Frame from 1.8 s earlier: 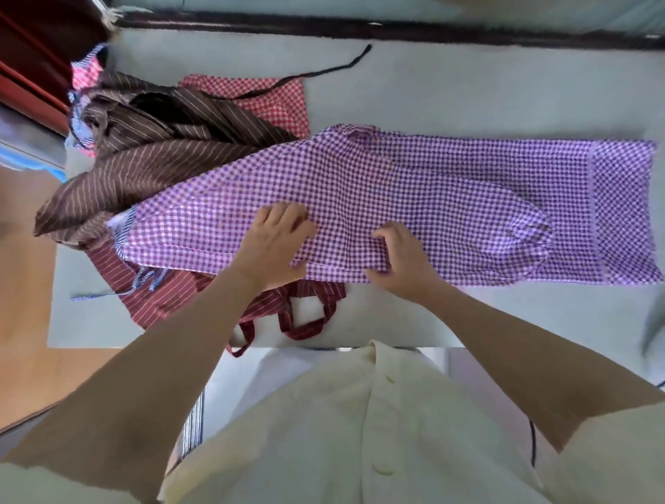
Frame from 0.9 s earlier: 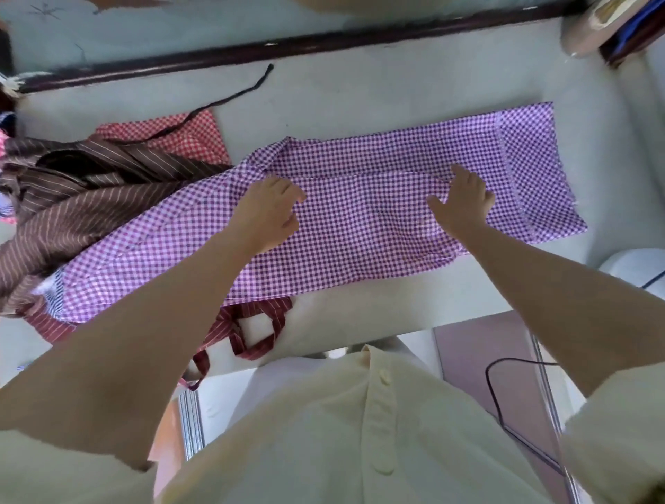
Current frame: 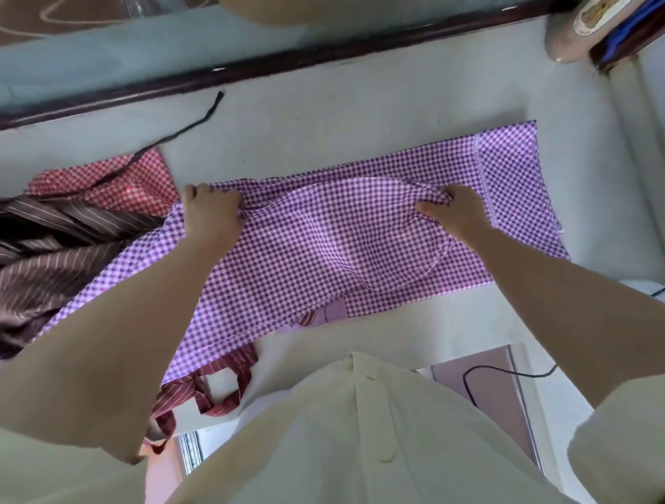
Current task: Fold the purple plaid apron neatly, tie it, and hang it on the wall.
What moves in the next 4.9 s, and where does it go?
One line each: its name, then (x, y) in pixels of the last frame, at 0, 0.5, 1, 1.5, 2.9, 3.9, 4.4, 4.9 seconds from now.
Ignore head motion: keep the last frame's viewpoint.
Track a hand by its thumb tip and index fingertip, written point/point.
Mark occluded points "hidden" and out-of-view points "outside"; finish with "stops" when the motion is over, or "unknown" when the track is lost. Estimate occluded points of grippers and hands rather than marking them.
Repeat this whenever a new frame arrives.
purple plaid apron: (317, 244) (296, 252) (288, 260) (292, 263) (282, 262) (268, 274) (261, 280) (383, 256)
left hand: (238, 217)/(232, 206) (276, 331)/(270, 297) (242, 335)/(245, 331) (224, 335)/(226, 323) (229, 310)/(218, 288) (99, 403)/(97, 411) (107, 369)/(88, 370) (314, 289)/(304, 294)
right hand: (417, 206)/(434, 207) (419, 209)/(437, 211) (435, 224)/(444, 231) (438, 231)/(449, 223) (302, 279)/(299, 254) (225, 319)/(206, 271) (222, 332)/(213, 276) (354, 240)/(324, 259)

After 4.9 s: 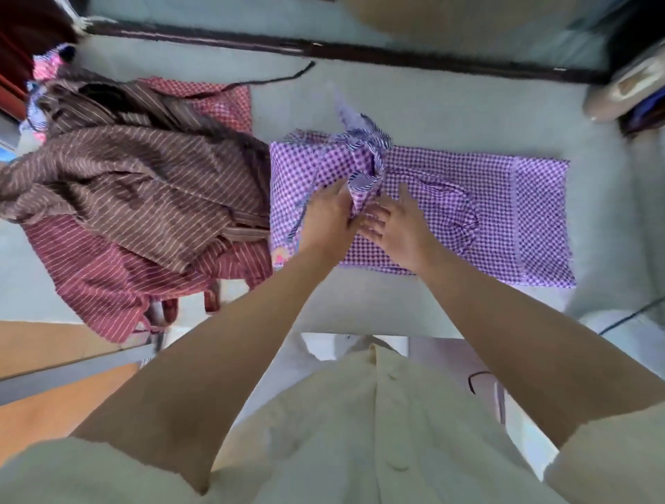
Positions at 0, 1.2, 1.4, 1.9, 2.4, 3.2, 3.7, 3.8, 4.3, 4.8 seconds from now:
purple plaid apron: (421, 203) (452, 209) (439, 209) (427, 193) (451, 190) (393, 199) (390, 188) stops
left hand: (354, 214)/(345, 214) (370, 211)/(334, 206) (351, 223)/(332, 224) (384, 269)/(366, 289) (368, 245)/(357, 210) (389, 171)/(369, 171) (373, 146)/(367, 149) (371, 149)/(365, 150) (400, 160)/(394, 147) (405, 165)/(402, 128)
right hand: (398, 188)/(367, 198) (519, 235)/(533, 230) (513, 227)/(525, 218) (449, 153)/(477, 127) (424, 255)/(450, 221) (436, 179)/(449, 175) (438, 166)/(439, 170) (437, 162)/(439, 166) (415, 135)/(421, 115) (528, 64)/(516, 69)

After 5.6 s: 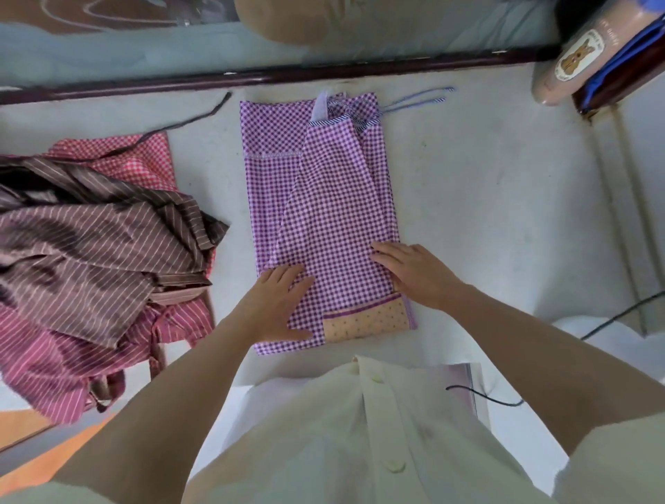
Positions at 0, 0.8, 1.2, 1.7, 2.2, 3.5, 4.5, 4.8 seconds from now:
purple plaid apron: (324, 223) (331, 226) (338, 198) (334, 186) (313, 197) (310, 190) (316, 202) (319, 209)
left hand: (314, 334)/(314, 275) (295, 265)/(306, 281) (230, 202)/(295, 229) (308, 232)/(300, 223) (276, 237)/(267, 235) (314, 195)/(301, 169) (275, 202)/(252, 210) (269, 210)/(252, 215)
right hand: (393, 275)/(373, 253) (396, 263)/(402, 269) (408, 207)/(404, 209) (393, 209)/(398, 198) (364, 209)/(374, 190) (328, 186)/(330, 158) (359, 177)/(375, 182) (364, 192)/(374, 191)

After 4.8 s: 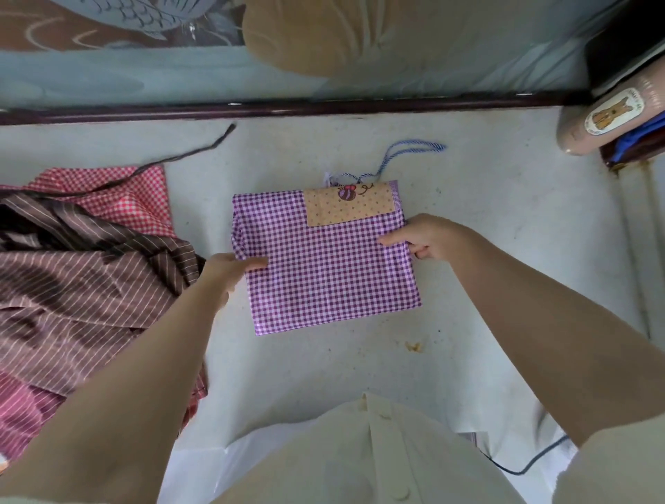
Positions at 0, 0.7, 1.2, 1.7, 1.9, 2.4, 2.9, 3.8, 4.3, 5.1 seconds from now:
purple plaid apron: (324, 258) (322, 202) (330, 268) (331, 267) (331, 265) (330, 276) (324, 312) (304, 375) (297, 373) (293, 297)
left hand: (270, 260)/(252, 259) (273, 231)/(262, 223) (265, 284)/(246, 280) (346, 279)/(340, 247) (348, 278)/(343, 246) (339, 260)/(316, 246) (333, 304)/(326, 288) (313, 369)/(305, 347) (304, 361)/(296, 332) (274, 295)/(263, 284)
right hand: (374, 245)/(383, 239) (395, 208)/(392, 207) (391, 258)/(397, 273) (394, 256)/(418, 239) (362, 250)/(370, 216) (365, 258)/(371, 225) (388, 235)/(380, 248) (336, 307)/(333, 291) (325, 358)/(341, 352) (328, 340)/(292, 304)

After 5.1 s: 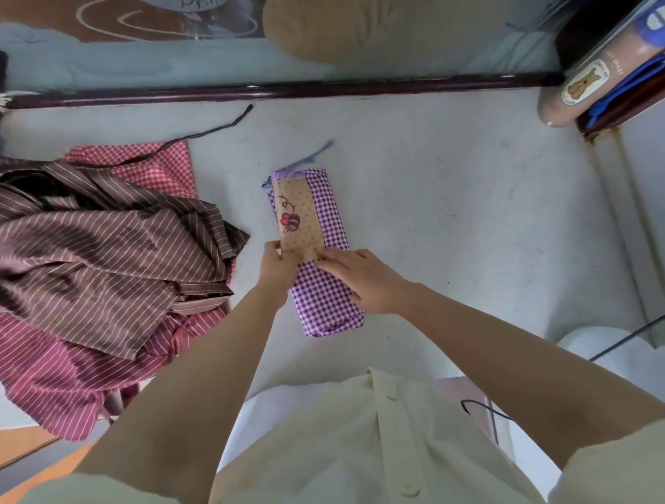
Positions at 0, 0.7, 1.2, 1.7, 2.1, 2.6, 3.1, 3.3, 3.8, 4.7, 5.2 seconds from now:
purple plaid apron: (315, 253) (314, 264) (305, 222) (305, 226) (303, 225) (298, 210) (296, 208) (295, 211) (294, 215) (295, 240) (283, 264)
left hand: (298, 250)/(286, 244) (288, 295)/(298, 264) (297, 246)/(291, 247) (288, 229)/(276, 222) (299, 273)/(306, 233) (293, 222)/(284, 214) (288, 196)/(270, 218) (291, 196)/(270, 220) (307, 205)/(306, 219) (299, 228)/(303, 229) (278, 270)/(301, 252)
right hand: (349, 291)/(315, 257) (350, 293)/(324, 264) (327, 220)/(333, 237) (325, 211)/(334, 235) (312, 224)/(326, 201) (306, 213)/(320, 205) (305, 192)/(310, 175) (291, 212)/(313, 203) (303, 211)/(314, 223) (339, 237)/(328, 216) (314, 239)/(314, 246)

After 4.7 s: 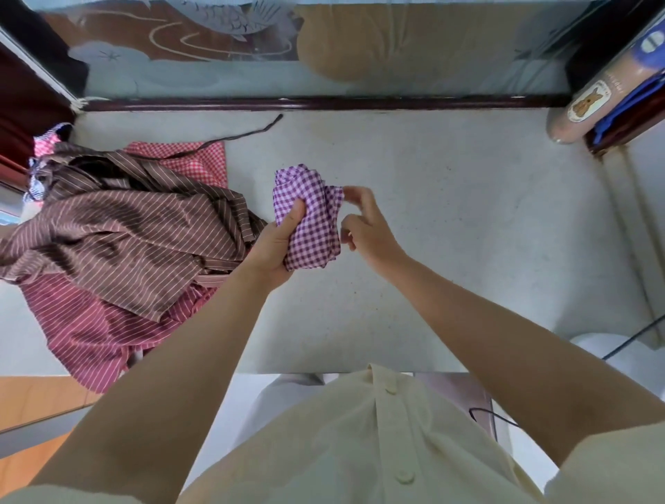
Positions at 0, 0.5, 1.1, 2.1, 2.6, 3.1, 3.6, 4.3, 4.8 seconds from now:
purple plaid apron: (308, 218) (294, 234) (314, 301) (315, 240) (322, 205) (351, 203) (338, 214) (332, 255) (332, 263)
left hand: (310, 200)/(316, 212) (288, 227)/(311, 228) (330, 314)/(324, 298) (319, 231)/(318, 234) (309, 244)/(317, 248) (334, 234)/(327, 246) (307, 198)/(313, 213) (324, 205)/(321, 226) (324, 224)/(316, 236)
right hand: (346, 218)/(338, 200) (323, 217)/(323, 225) (343, 214)/(347, 220) (320, 250)/(331, 255) (332, 217)/(349, 225) (351, 219)/(366, 226) (327, 230)/(353, 237) (358, 267)/(349, 263) (330, 229)/(336, 235)

